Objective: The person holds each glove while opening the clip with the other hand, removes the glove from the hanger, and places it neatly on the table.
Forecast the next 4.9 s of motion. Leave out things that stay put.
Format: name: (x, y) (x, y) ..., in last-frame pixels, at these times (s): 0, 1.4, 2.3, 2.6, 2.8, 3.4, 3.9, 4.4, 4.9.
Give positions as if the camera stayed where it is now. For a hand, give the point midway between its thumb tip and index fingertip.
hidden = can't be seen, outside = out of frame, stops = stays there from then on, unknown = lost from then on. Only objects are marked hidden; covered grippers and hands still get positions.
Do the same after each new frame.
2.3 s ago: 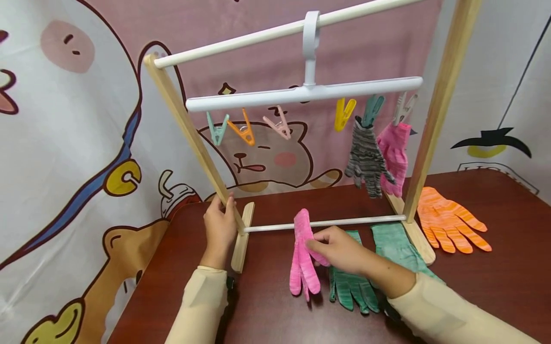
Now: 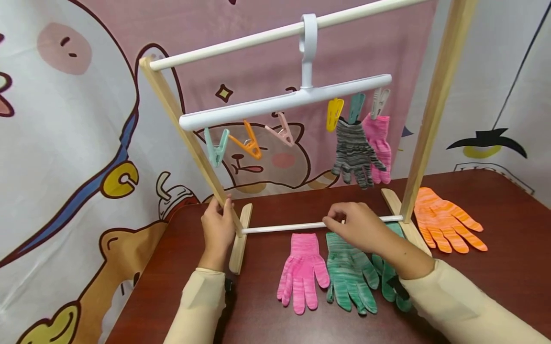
grey striped glove: (356, 153) (356, 153) (356, 153) (340, 161) (342, 162) (356, 173) (365, 173) (366, 178) (370, 182)
right hand: (333, 224) (367, 140) (357, 146) (356, 152) (358, 155) (371, 165) (375, 173) (374, 179) (375, 181)

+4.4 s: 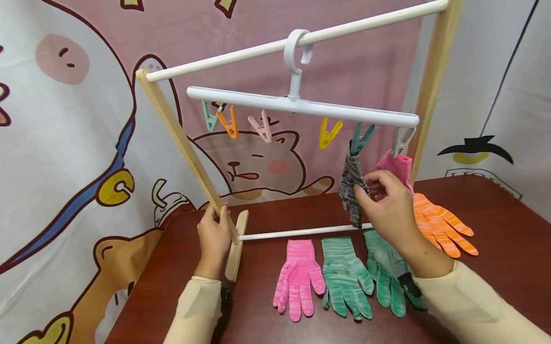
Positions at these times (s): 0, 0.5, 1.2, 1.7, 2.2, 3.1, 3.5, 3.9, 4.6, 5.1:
grey striped glove: (352, 184) (353, 187) (353, 189) (352, 191) (353, 197) (351, 203) (351, 203) (352, 203) (350, 209) (348, 208)
teal clothes clip: (361, 139) (361, 139) (361, 139) (361, 139) (361, 139) (366, 141) (367, 141) (369, 140) (375, 138) (377, 121)
left hand: (232, 204) (227, 203) (267, 179) (339, 153) (362, 140) (369, 145) (367, 146) (367, 146) (371, 141) (361, 139)
right hand: (367, 184) (367, 186) (364, 188) (362, 189) (360, 192) (357, 195) (357, 195) (357, 196) (355, 197) (353, 198)

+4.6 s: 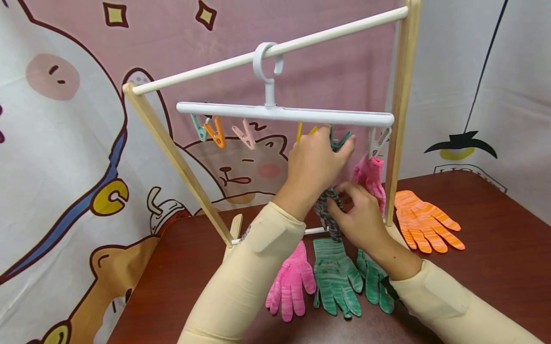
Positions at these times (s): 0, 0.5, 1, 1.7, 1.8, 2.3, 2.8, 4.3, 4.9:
grey striped glove: (328, 209) (327, 208) (325, 205) (322, 208) (321, 207) (320, 208) (320, 211) (261, 258) (241, 270)
teal clothes clip: (339, 141) (318, 118) stops
left hand: (349, 142) (338, 141) (290, 166) (224, 190) (219, 191) (205, 198) (219, 209) stops
right hand: (338, 197) (336, 199) (335, 199) (332, 203) (332, 203) (331, 205) (330, 206) (269, 243) (249, 255)

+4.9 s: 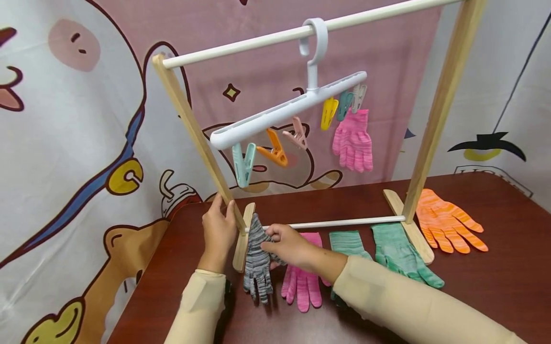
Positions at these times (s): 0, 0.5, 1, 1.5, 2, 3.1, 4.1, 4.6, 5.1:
grey striped glove: (258, 260) (269, 269) (266, 271) stops
pink knit glove: (353, 141) (353, 141) (353, 141) (353, 141) (353, 141) (353, 141) (364, 143) (363, 147) (364, 155)
right hand: (267, 245) (280, 252) (281, 255) (281, 262) (285, 247) (366, 156) (378, 139) (375, 142) (372, 155)

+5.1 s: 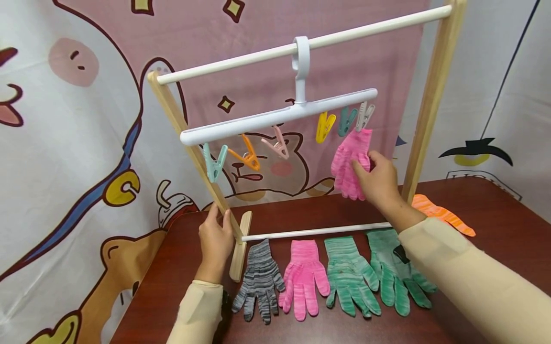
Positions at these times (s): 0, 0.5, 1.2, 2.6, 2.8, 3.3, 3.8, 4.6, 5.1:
pink knit glove: (350, 163) (352, 170) (363, 180) (368, 197) (367, 199) (364, 203) (362, 206) (359, 214) (358, 223)
white clip hanger: (299, 110) (298, 109) (300, 108) (294, 108) (293, 108) (291, 108) stops
white clothes clip: (364, 116) (364, 116) (364, 116) (364, 116) (364, 116) (364, 116) (364, 116) (364, 116) (403, 160)
left hand: (232, 206) (232, 206) (232, 206) (233, 207) (233, 207) (221, 199) (274, 198) (373, 159) (388, 167)
right hand: (363, 162) (363, 169) (373, 176) (379, 194) (377, 195) (374, 199) (373, 201) (365, 203) (365, 205)

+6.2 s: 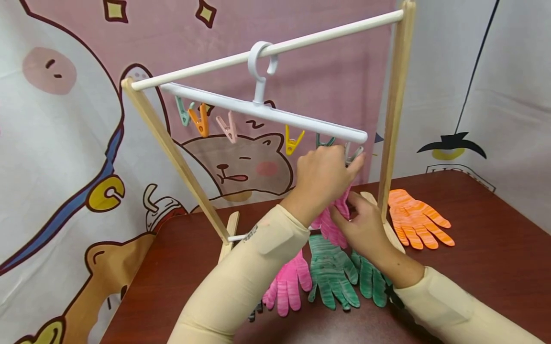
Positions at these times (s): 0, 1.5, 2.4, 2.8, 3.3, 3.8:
pink knit glove: (332, 221) (330, 222) (328, 209) (328, 208) (326, 211) hidden
white clip hanger: (260, 110) (272, 109) stops
white clothes clip: (352, 155) (355, 109) stops
left hand: (358, 165) (363, 148) (277, 181) (244, 198) (210, 201) unknown

